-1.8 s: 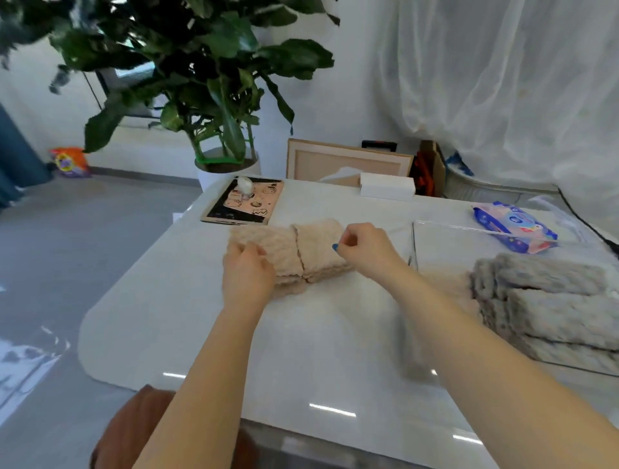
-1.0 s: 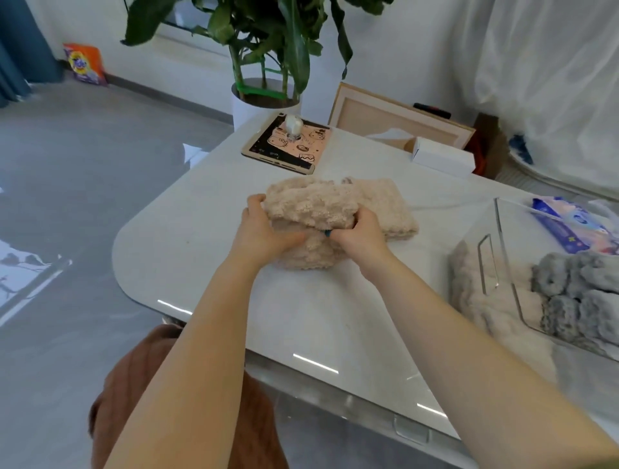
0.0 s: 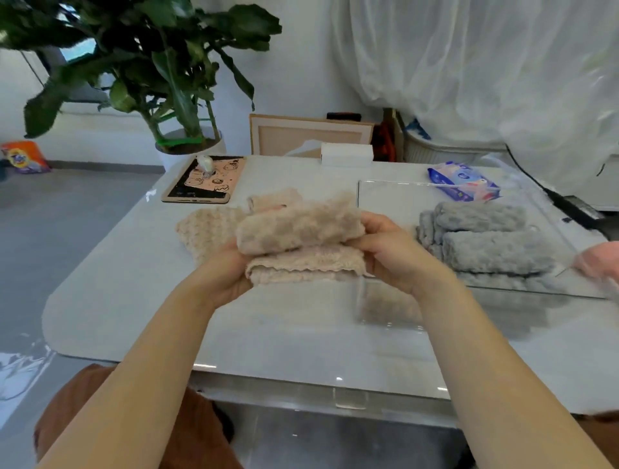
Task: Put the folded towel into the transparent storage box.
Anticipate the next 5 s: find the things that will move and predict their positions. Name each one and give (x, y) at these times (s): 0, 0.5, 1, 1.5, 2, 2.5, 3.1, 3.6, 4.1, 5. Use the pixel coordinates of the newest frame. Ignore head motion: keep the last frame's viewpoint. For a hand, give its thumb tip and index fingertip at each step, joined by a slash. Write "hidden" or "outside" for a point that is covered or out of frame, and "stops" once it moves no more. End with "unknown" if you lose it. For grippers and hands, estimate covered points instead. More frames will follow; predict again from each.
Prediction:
beige folded towel: (302, 242) (496, 236) (495, 245) (399, 216) (394, 233) (393, 230) (397, 222) stops
beige folded towel: (207, 232) (207, 232) (207, 232) (207, 232) (207, 232) (207, 232) (207, 232) (222, 225) (246, 252) (365, 213)
left hand: (281, 245)/(286, 226) (457, 220)/(478, 221) (448, 229)/(472, 224) (380, 213)/(372, 201) (373, 236)/(373, 234) (372, 228)/(371, 215) (209, 252)/(209, 239) (219, 250)/(206, 242) (209, 233)/(208, 211) (344, 202)/(346, 203)
right hand: (340, 249)/(322, 225) (523, 240)/(521, 230) (522, 255)/(535, 241) (412, 214)/(407, 210) (411, 235)/(404, 232) (420, 240)/(408, 235) (305, 216)/(284, 219) (246, 263)/(239, 254) (251, 252)/(248, 230) (396, 209)/(388, 191)

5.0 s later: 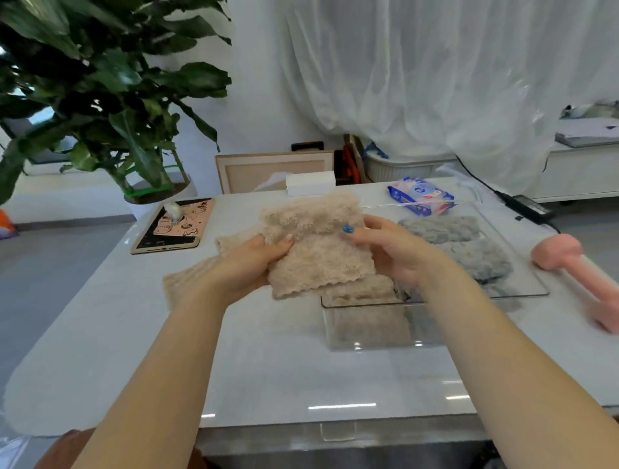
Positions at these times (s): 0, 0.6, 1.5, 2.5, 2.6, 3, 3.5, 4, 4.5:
beige folded towel: (317, 247) (378, 249) (365, 276) (367, 270) stops
beige folded towel: (189, 282) (189, 282) (189, 282) (189, 282) (189, 282) (194, 286) (190, 289) (205, 322) (210, 314)
left hand: (294, 240)/(299, 239) (347, 229)/(360, 236) (341, 274)/(345, 244) (203, 281)/(207, 272) (189, 296)/(191, 290) (186, 304)/(170, 306) (173, 307)/(171, 293) (193, 301)/(200, 302) (204, 315)/(213, 319)
right hand: (340, 241)/(333, 224) (407, 228)/(403, 234) (383, 272)/(373, 269) (288, 239)/(277, 243) (252, 247)/(241, 251) (217, 291)/(232, 288) (207, 303)/(213, 297) (224, 321)/(216, 317) (229, 325)/(224, 318)

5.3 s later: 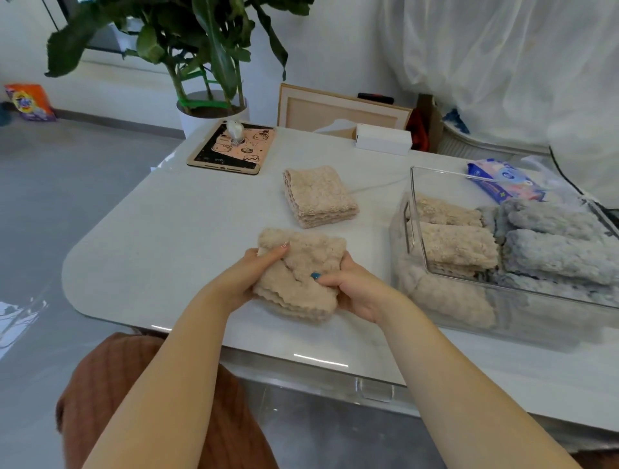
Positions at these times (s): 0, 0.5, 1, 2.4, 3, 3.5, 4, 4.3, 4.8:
beige folded towel: (300, 273) (298, 250) (373, 246) (434, 279) stops
beige folded towel: (319, 193) (319, 193) (319, 193) (319, 193) (319, 193) (313, 186) (287, 192) (299, 195) (373, 175)
left hand: (295, 246)/(283, 249) (273, 241)/(286, 247) (381, 226)/(359, 229) (426, 251)/(433, 225) (288, 237)/(289, 233) (269, 235)/(276, 222) (279, 210)/(248, 172) (293, 190)/(292, 189) (349, 163)/(362, 158)
right hand: (313, 283)/(313, 251) (337, 264)/(332, 233) (416, 218)/(420, 232) (502, 271)/(491, 270) (377, 201)/(371, 207) (329, 197)/(346, 190) (301, 199)/(301, 190) (320, 144)/(313, 161) (405, 165)/(398, 143)

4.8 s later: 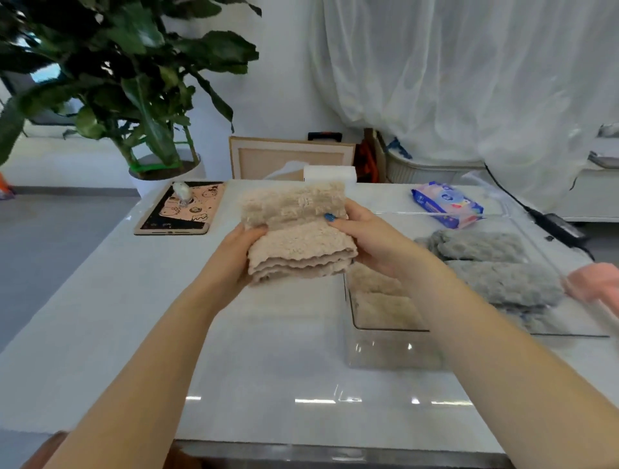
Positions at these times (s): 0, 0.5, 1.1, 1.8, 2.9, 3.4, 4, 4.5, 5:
beige folded towel: (298, 232) (406, 226) (389, 249) (381, 243) (397, 234) stops
beige folded towel: (268, 267) (268, 267) (268, 267) (268, 267) (266, 249) (256, 252) (385, 211) (417, 276) (400, 295)
left hand: (267, 228)/(280, 220) (392, 178)/(390, 214) (362, 253)/(368, 233) (342, 239)/(353, 214) (264, 259)/(258, 259) (234, 223)/(241, 209) (359, 209)/(359, 178) (413, 251)/(402, 263) (383, 294)/(378, 275)
right hand: (321, 222)/(313, 201) (437, 187)/(420, 214) (407, 244)/(397, 238) (410, 232)/(404, 228) (282, 267)/(283, 264) (262, 246)/(260, 233) (418, 233)/(404, 197) (436, 252)/(439, 270) (406, 302)/(414, 296)

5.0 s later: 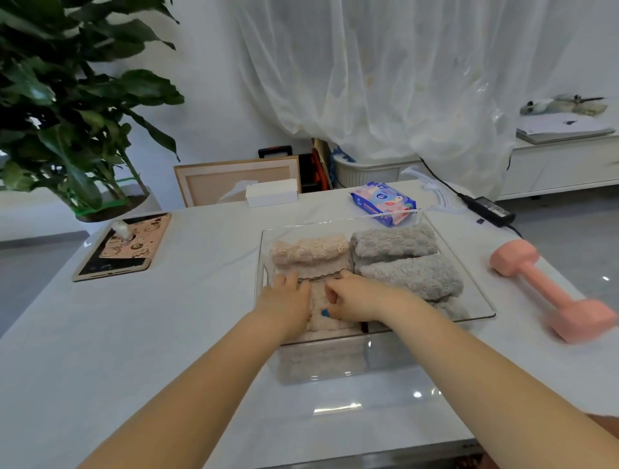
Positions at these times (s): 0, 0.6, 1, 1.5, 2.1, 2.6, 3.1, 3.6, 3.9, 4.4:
beige folded towel: (310, 253) (310, 253) (310, 253) (310, 253) (310, 253) (310, 253) (300, 242) (302, 263) (301, 262) (304, 271)
beige folded towel: (319, 305) (312, 302) (313, 291) (306, 285) (311, 301) (314, 299) (324, 295) stops
left hand: (303, 307)/(301, 288) (308, 323)/(317, 336) (316, 325)/(315, 323) (310, 334)/(330, 331) (307, 335)/(293, 321) (318, 322)/(308, 286) (330, 288)/(310, 281) (339, 304)/(317, 285) (338, 308)/(326, 292) (338, 314)/(311, 280)
right hand: (323, 312)/(333, 303) (321, 320)/(319, 291) (328, 300)/(323, 282) (334, 293)/(321, 273) (330, 312)/(322, 291) (356, 278)/(331, 286) (311, 234)/(312, 226) (316, 264)/(318, 251) (313, 265)/(317, 257) (319, 285)/(313, 262)

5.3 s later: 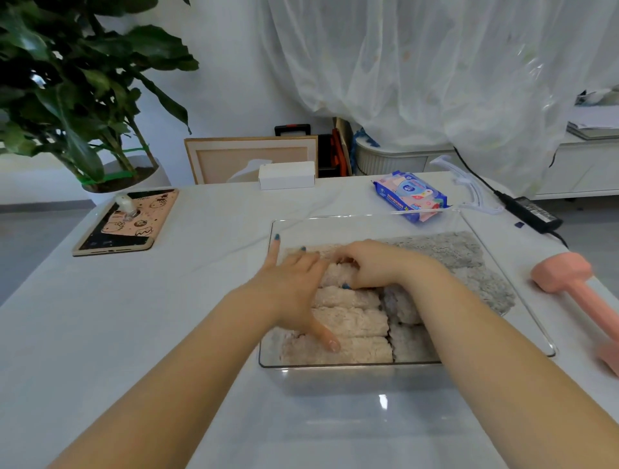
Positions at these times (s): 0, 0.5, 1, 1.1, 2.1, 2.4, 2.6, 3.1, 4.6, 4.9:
beige folded towel: (335, 276) (326, 276) (334, 276) (300, 282) stops
transparent storage box: (397, 305) (397, 305) (397, 305) (397, 305) (382, 308) (375, 310) (370, 309) (336, 314) (288, 312) (288, 312)
gray folded towel: (469, 290) (469, 290) (469, 290) (469, 290) (469, 290) (469, 290) (469, 290) (389, 319) (337, 325) (329, 315)
left hand: (344, 343)/(330, 256) (343, 339)/(322, 278) (329, 313)/(336, 274) (349, 309)/(359, 291) (382, 360)/(379, 359) (355, 364)/(354, 365) (364, 353)/(382, 325) (243, 330)/(259, 285) (302, 308)/(300, 304) (330, 377)/(340, 352)
right hand: (347, 280)/(328, 264) (348, 275)/(332, 266) (352, 275)/(348, 279) (347, 259)/(349, 264) (344, 218)/(344, 255) (329, 224)/(328, 258) (371, 235)/(360, 237) (367, 297)/(365, 258) (363, 340)/(352, 325) (354, 334)/(337, 321)

